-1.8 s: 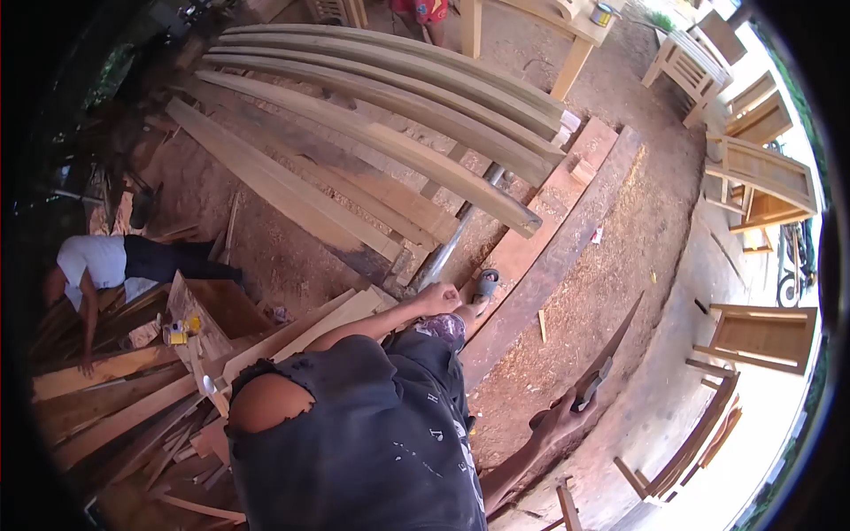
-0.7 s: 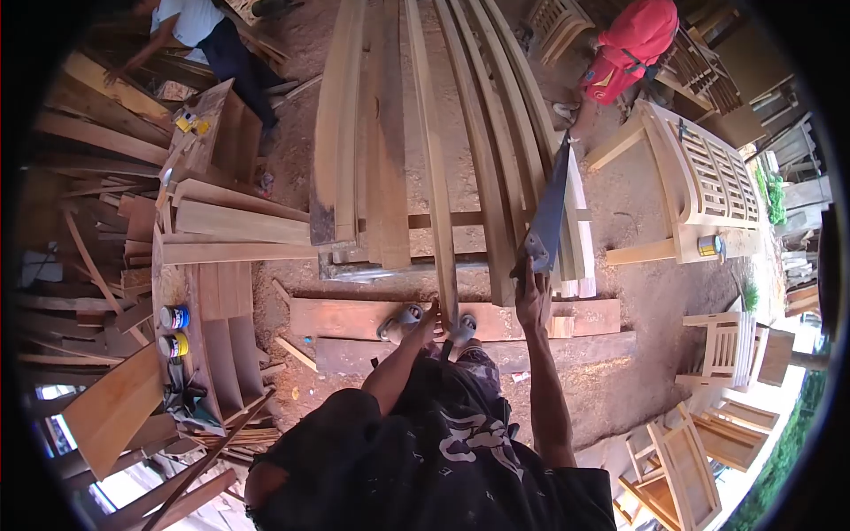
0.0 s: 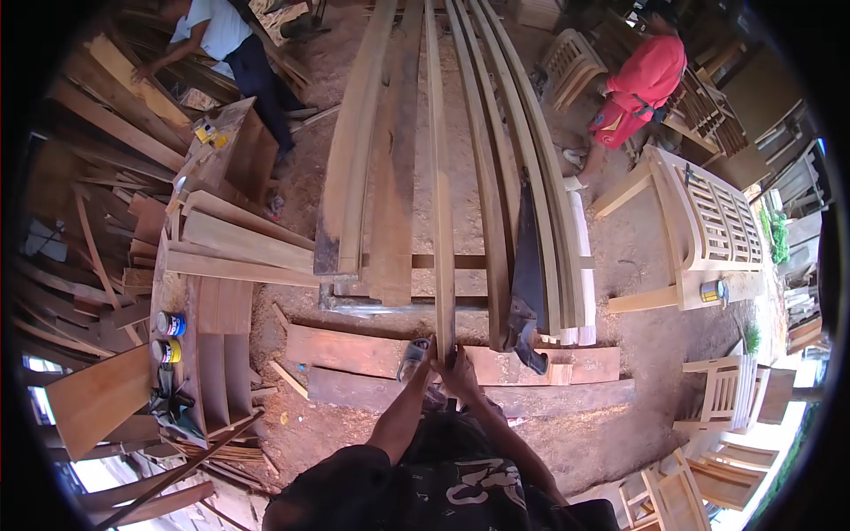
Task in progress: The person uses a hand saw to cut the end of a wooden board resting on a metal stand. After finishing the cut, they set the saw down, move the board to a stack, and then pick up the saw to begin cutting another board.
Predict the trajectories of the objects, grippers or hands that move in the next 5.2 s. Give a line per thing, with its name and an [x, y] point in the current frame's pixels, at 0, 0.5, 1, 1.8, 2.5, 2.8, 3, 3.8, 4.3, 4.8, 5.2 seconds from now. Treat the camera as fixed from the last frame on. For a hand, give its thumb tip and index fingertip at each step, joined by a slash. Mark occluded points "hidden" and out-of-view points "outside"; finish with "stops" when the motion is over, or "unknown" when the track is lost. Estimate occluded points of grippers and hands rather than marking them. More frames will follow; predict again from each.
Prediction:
hand saw: [527, 276] [527, 276] [527, 276] [527, 276] [527, 276] [527, 276] [527, 276] [527, 276] [527, 276] [518, 286] [517, 383]
long pale wooden board: [442, 179] [447, 253] [448, 267] [450, 246] [461, 258] [467, 255] [465, 218] [420, 243] [428, 239] [426, 237] [426, 244]
left hand: [431, 328]/[453, 340] [424, 334]/[431, 341] [429, 330]/[435, 341] [449, 348]/[441, 345] [468, 366]/[450, 346] [474, 356]/[458, 340] [467, 338]/[465, 335] [413, 339]/[418, 343] [416, 325]/[410, 297] [441, 328]/[435, 327] [440, 327]/[436, 325]
right hand: [441, 363]/[461, 346] [458, 348]/[460, 349] [472, 348]/[460, 354] [461, 356]/[458, 356] [444, 376]/[460, 357] [445, 379]/[456, 365] [445, 381]/[455, 365] [412, 358]/[401, 358] [464, 346]/[471, 339] [499, 348]/[528, 329] [483, 436]/[500, 425]

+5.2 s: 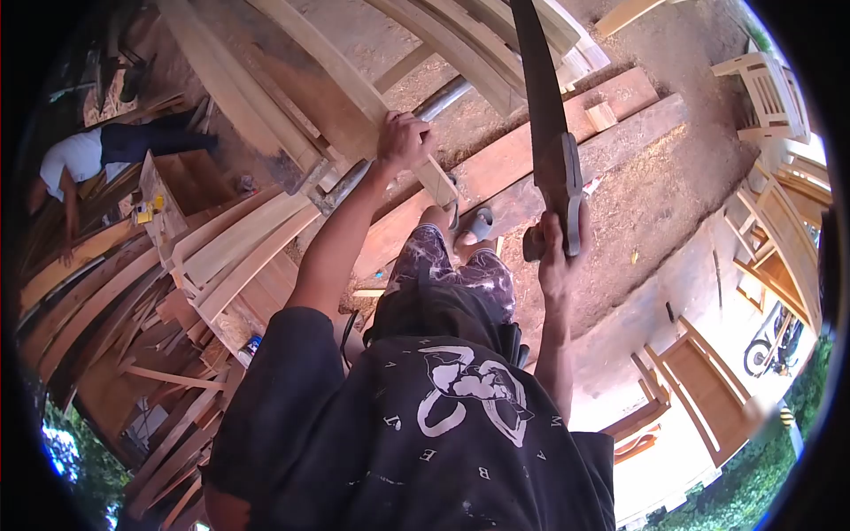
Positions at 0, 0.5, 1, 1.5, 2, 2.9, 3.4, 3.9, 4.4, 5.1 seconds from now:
hand saw: [549, 126] [493, 266] [412, 300] [417, 309] [415, 305] [414, 295] [419, 298] [417, 270] [422, 252] [421, 252]
long pale wooden board: [348, 77] [334, 74] [345, 85] [363, 97] [437, 164] stops
left hand: [430, 133]/[426, 135] [435, 138]/[428, 136] [445, 161]/[430, 129] [447, 157]/[435, 118] [445, 162]/[445, 120] [445, 164]/[444, 118] [445, 162]/[439, 118] [444, 163]/[440, 120] [446, 163]/[434, 119] [447, 168]/[428, 130]
right hand: [553, 213]/[566, 187] [469, 360]/[495, 339] [392, 375]/[414, 358] [402, 382]/[423, 366] [403, 377]/[423, 363] [402, 367]/[421, 352] [409, 365]/[427, 350] [405, 344]/[422, 329] [406, 325]/[423, 310] [405, 327]/[423, 310]

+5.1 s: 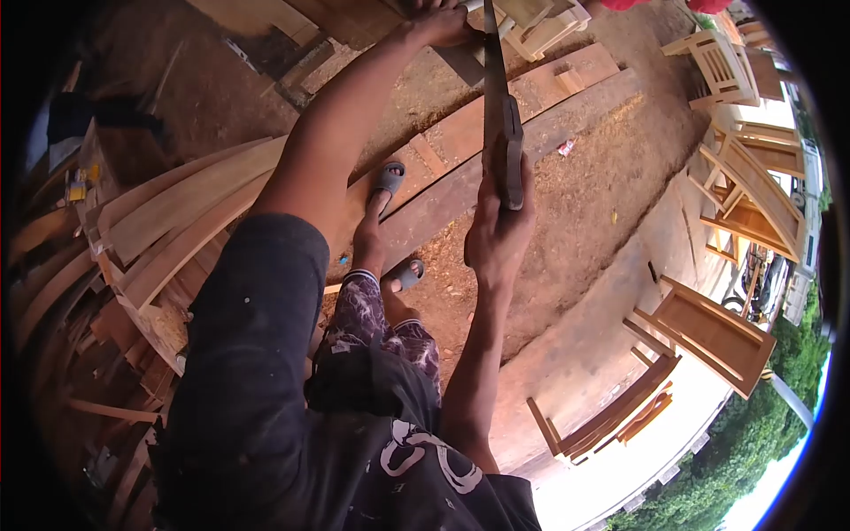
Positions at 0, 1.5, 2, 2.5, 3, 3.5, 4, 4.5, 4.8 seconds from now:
hand saw: [495, 86] [508, 128] [501, 67] [491, 133] [489, 190] [479, 212] [492, 81] stops
long pale wooden board: [462, 62] outside outside [460, 60] [465, 63] [463, 64] outside outside outside
left hand: [486, 43]/[459, 12] [459, 29]/[458, 13] [464, 32]/[458, 14] [467, 31]/[467, 6] [472, 30]/[482, 2] [474, 32]/[479, 0] [470, 26]/[459, 11] [433, 46]/[439, 58] [419, 39]/[456, 30]
right hand: [490, 183]/[512, 157] [485, 239]/[514, 208] [494, 152]/[519, 126] [484, 246]/[507, 216] [471, 299]/[499, 270] [458, 321]/[490, 292] [477, 173]/[507, 146] [476, 173]/[501, 151] [475, 175]/[500, 150]

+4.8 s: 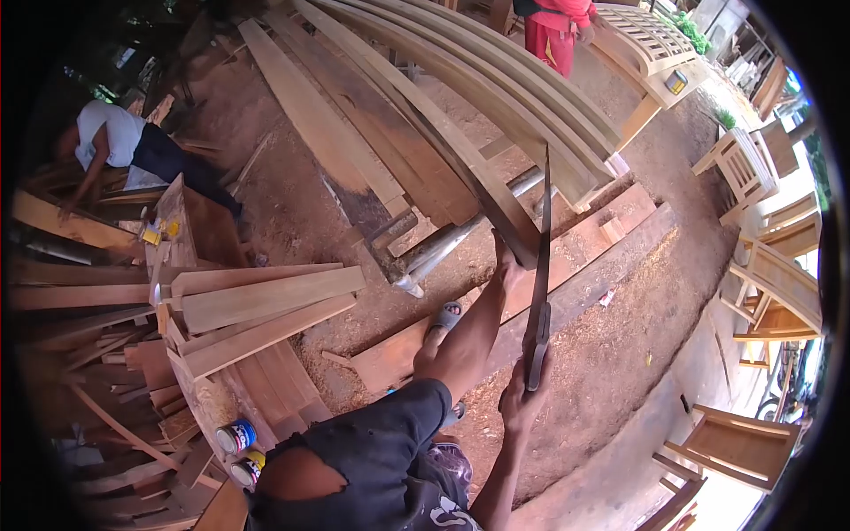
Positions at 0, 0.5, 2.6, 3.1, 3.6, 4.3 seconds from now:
hand saw: [542, 281] [545, 285] [516, 387] [511, 405] [523, 365] [517, 397]
long pale wooden board: [441, 130] [464, 153] [522, 250] [522, 249] [520, 251] [468, 177]
left hand: [487, 219]/[518, 211] [534, 213]/[523, 201] [534, 210]/[532, 197] [533, 206]/[528, 197] [531, 210]/[526, 205] [532, 209]/[522, 193]
right hand: [522, 362]/[543, 341] [523, 364]/[545, 344] [490, 453]/[515, 437] [482, 477]/[507, 462] [498, 439]/[519, 422] [490, 471]/[514, 454]

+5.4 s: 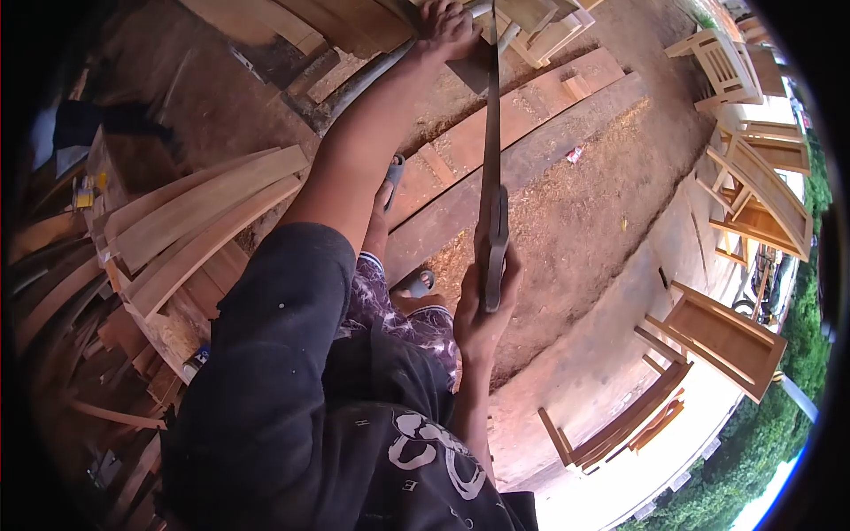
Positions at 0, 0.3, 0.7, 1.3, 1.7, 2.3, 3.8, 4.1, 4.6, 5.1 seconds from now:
hand saw: [493, 162] [495, 114] [487, 250] [487, 236] [492, 160] [576, 283] [621, 76] [617, 80] [601, 108] [607, 68]
long pale wooden board: [405, 13] [406, 12] [401, 9] [404, 13] [470, 72] outside outside outside outside outside
left hand: [480, 22]/[474, 11] [478, 26]/[473, 14] [479, 28]/[471, 14] [478, 26]/[470, 11] [478, 28]/[477, 14] [477, 27]/[467, 21] [439, 28]/[382, 24] [449, 20]/[386, 19] [451, 30]/[406, 18] [455, 28]/[413, 15]
right hand: [480, 263]/[506, 237] [488, 206]/[512, 182] [470, 360]/[500, 333] [467, 343]/[497, 318] [479, 267]/[506, 239] [546, 359]/[566, 350] [631, 88]/[632, 90] [630, 94]/[631, 89] [609, 119]/[613, 112] [621, 90]/[621, 79]

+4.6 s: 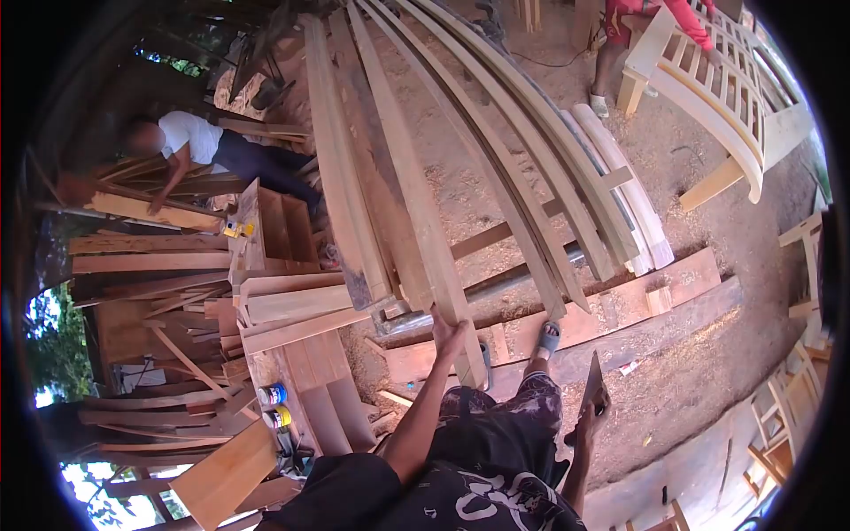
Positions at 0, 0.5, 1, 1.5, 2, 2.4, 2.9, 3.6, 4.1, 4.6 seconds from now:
hand saw: [594, 388] [602, 366] [605, 379] [598, 390] [508, 440] [434, 448] [426, 468] [428, 453] [432, 445] [436, 437]
long pale wooden board: [409, 173] [414, 197] [422, 208] [435, 234] [422, 233] [426, 253] [437, 301] [438, 303] [440, 295] [444, 314]
left hand: [465, 320]/[437, 300] [465, 322]/[441, 301] [473, 333]/[448, 313] [486, 333]/[486, 321] [486, 336]/[482, 334] [488, 346]/[485, 341] [490, 351]/[490, 341] [493, 348]/[495, 339] [494, 346]/[494, 339] [491, 352]/[489, 346]
right hand: [590, 401]/[606, 392] [594, 394]/[613, 378] [599, 397]/[616, 382] [594, 408]/[593, 409] [461, 479]/[479, 475] [394, 492]/[420, 489] [395, 503]/[416, 500] [407, 479]/[426, 475] [415, 469]/[431, 465] [416, 467]/[432, 462]

